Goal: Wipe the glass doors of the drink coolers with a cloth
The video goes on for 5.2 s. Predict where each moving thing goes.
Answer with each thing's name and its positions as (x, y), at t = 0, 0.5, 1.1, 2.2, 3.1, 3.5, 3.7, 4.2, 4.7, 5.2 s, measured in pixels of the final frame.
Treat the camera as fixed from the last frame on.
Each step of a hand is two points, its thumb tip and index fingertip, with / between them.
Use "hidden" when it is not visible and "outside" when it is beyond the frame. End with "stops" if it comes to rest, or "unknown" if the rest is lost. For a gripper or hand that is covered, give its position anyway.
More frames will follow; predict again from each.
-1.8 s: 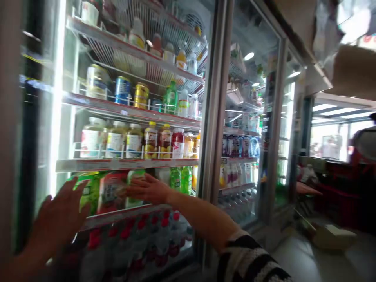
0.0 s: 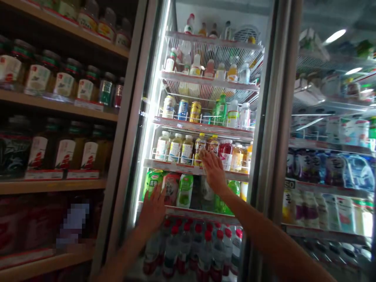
stained beige and pink cloth: (203, 155) (151, 173) (139, 192) (202, 208) (235, 199) (206, 193) (203, 179) (164, 225) (129, 224) (158, 224)
left hand: (162, 204)/(168, 189) (126, 218)/(137, 199) (123, 220)/(132, 201) (184, 209)/(192, 195) (202, 215)/(212, 202) (182, 216)/(189, 201) (174, 217)/(180, 201) (137, 227)/(146, 209) (103, 235)/(114, 215) (128, 227)/(138, 209)
right hand: (205, 179)/(196, 168) (162, 184)/(151, 175) (154, 196)/(139, 194) (207, 210)/(199, 204) (244, 209)/(233, 195) (216, 204)/(205, 195) (209, 197)/(202, 186) (177, 226)/(166, 219) (135, 225)/(127, 220) (167, 235)/(157, 232)

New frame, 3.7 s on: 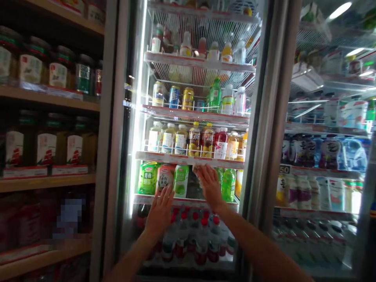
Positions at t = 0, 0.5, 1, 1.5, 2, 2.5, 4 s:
stained beige and pink cloth: (197, 169) (158, 216) (122, 217) (153, 215) (196, 191) (211, 201) (186, 160)
left hand: (168, 208)/(174, 192) (131, 219)/(139, 201) (95, 230)/(106, 209) (121, 220)/(131, 202) (168, 218)/(176, 202) (184, 207)/(191, 194) (148, 205)/(152, 189)
right hand: (203, 186)/(195, 176) (171, 216)/(160, 210) (129, 217)/(120, 213) (162, 225)/(153, 222) (203, 212)/(194, 203) (223, 203)/(211, 194) (197, 172)/(186, 162)

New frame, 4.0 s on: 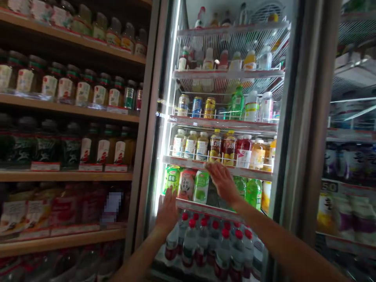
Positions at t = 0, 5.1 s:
stained beige and pink cloth: (209, 166) (155, 149)
left hand: (173, 205)/(177, 190) (164, 155)/(161, 143)
right hand: (220, 179)/(209, 168) (237, 177)/(236, 166)

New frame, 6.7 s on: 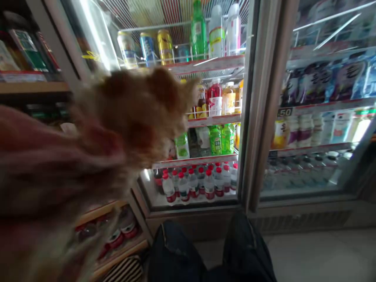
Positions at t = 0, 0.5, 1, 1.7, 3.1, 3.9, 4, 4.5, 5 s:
stained beige and pink cloth: hidden hidden (127, 123) (161, 119) (203, 106) (199, 147) (202, 108) (180, 120) (150, 143)

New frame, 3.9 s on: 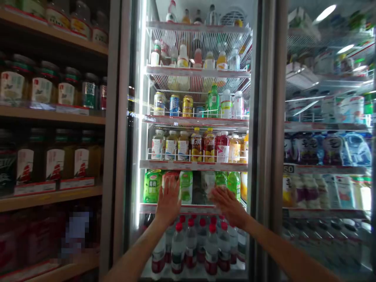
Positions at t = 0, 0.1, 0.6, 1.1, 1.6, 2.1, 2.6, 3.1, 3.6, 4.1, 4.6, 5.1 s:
stained beige and pink cloth: (212, 193) (217, 153) (196, 162) (161, 181) (140, 146) (154, 164) (194, 210) (221, 191) (249, 178) (218, 199) (206, 188) (190, 183)
left hand: (177, 196)/(179, 179) (176, 199)/(179, 181) (168, 208)/(177, 192) (135, 204)/(138, 188) (119, 207)/(123, 189) (142, 190)/(142, 175) (171, 212)/(176, 196) (190, 218)/(195, 202) (194, 221)/(199, 203) (193, 219)/(198, 202) (181, 212)/(184, 195) (162, 213)/(165, 195)
right hand: (223, 187)/(212, 180) (217, 172)/(212, 160) (200, 176)/(192, 164) (165, 186)/(152, 181) (143, 162)/(133, 151) (161, 177)/(150, 170) (197, 219)/(185, 214) (225, 203)/(215, 194) (248, 196)/(246, 182) (226, 204)/(216, 194) (213, 201)/(202, 191) (192, 198)/(182, 187)

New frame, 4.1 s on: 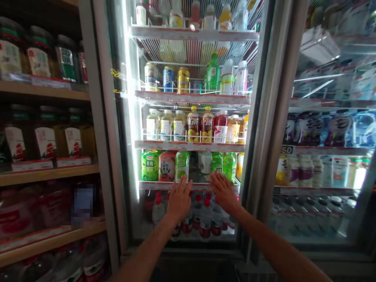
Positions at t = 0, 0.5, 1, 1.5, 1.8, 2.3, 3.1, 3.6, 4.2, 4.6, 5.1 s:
stained beige and pink cloth: (212, 178) (200, 169) (185, 163) (157, 170) (139, 164) (130, 154) (171, 148) (194, 146) (150, 138) (139, 141) (145, 150)
left hand: (187, 196)/(192, 181) (175, 190)/(179, 175) (158, 190)/(160, 174) (140, 194)/(143, 178) (128, 200)/(130, 182) (128, 185)/(126, 171) unknown
right hand: (219, 183)/(210, 173) (207, 180)/(196, 171) (186, 177)/(177, 168) (160, 177)/(147, 172) (142, 168)/(129, 164) (133, 167)/(122, 162) (221, 144)/(224, 130) (221, 152)/(225, 139) (220, 153)/(225, 140) (220, 154)/(225, 141) (218, 155)/(225, 141)

